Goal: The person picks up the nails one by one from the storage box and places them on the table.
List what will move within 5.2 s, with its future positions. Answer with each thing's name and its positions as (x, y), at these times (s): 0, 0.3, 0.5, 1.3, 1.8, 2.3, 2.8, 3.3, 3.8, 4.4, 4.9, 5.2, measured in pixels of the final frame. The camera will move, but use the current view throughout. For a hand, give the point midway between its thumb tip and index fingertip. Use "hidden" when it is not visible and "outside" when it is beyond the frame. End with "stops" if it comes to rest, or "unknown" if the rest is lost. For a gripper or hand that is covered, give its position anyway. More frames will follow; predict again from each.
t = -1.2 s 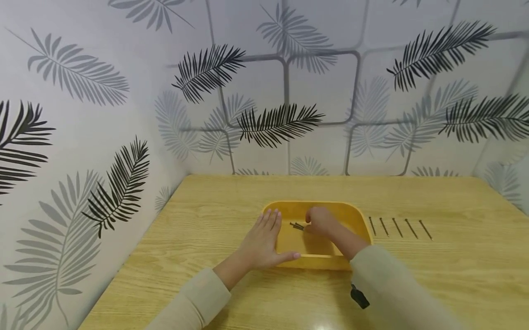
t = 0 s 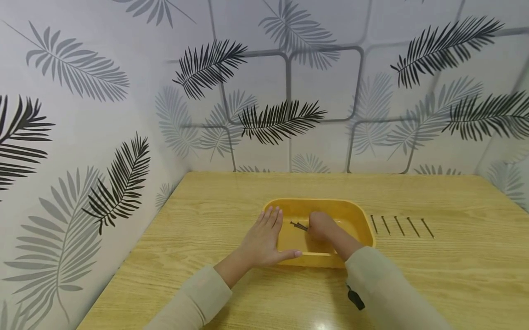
dark metal nail: (304, 226) (305, 226) (307, 221) (314, 215) (320, 213) (328, 210) (334, 206) (346, 204) (363, 207) (377, 214) (382, 220) (383, 224)
right hand: (310, 224) (311, 224) (313, 221) (320, 216) (325, 214) (330, 213) (335, 210) (345, 208) (361, 210) (373, 217) (379, 223) (380, 228)

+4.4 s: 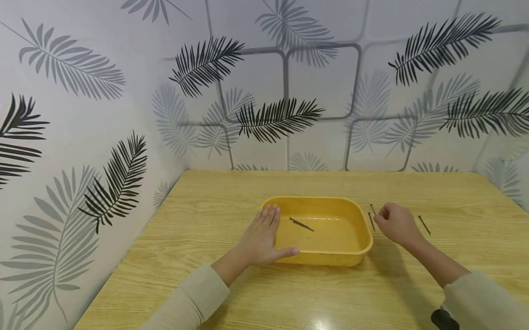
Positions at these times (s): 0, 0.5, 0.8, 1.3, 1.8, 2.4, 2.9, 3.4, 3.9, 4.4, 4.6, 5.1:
dark metal nail: (374, 212) (378, 218) (378, 221) (380, 235) (378, 243) (378, 245) (375, 246) stops
right hand: (371, 215) (376, 221) (377, 225) (377, 237) (374, 242) (375, 246) (374, 247) (371, 227) (367, 209) (348, 203) (342, 202) (331, 203)

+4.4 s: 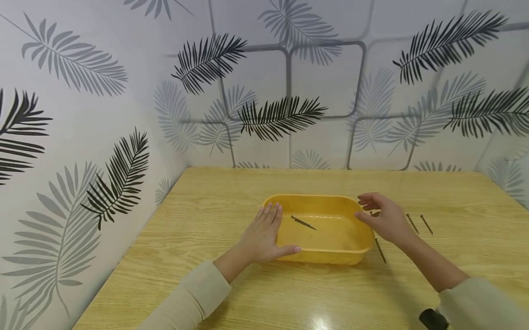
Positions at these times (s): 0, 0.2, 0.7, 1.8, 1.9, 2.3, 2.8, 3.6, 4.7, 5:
right hand: (350, 202) (344, 201) (333, 202) (310, 213) (309, 214) (306, 219) (311, 221) (310, 217) (315, 219) (320, 219)

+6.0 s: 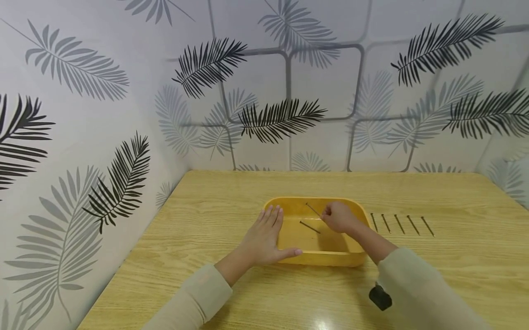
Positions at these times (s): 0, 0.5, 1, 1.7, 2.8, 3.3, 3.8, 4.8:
dark metal nail: (315, 211) (320, 207) (326, 205) (337, 200) (362, 199) (371, 205) (383, 213) (399, 225)
right hand: (319, 215) (326, 213) (328, 210) (338, 208) (361, 206) (369, 212) (380, 220) (396, 229)

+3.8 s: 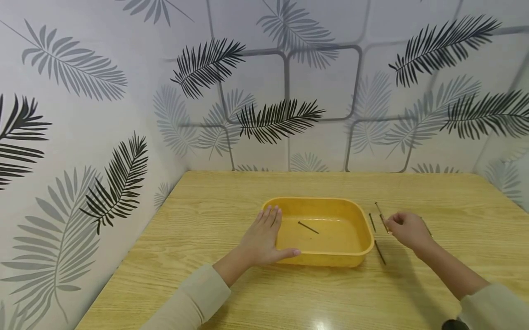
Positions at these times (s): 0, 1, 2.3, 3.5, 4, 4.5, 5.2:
dark metal nail: (381, 214) (397, 225) (399, 249) stops
right hand: (378, 220) (394, 229) (397, 250) (394, 252) (395, 243) (380, 224) (358, 215)

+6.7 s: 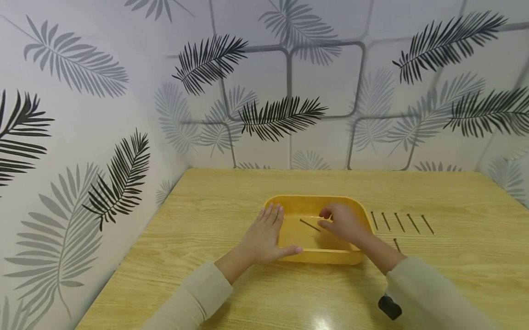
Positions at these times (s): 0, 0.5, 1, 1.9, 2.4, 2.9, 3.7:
dark metal nail: (310, 225) (310, 225) (308, 223) (312, 222) (317, 217) (323, 210) (333, 204)
right hand: (316, 216) (312, 219) (314, 222) (318, 221) (326, 219) (328, 212) (337, 208)

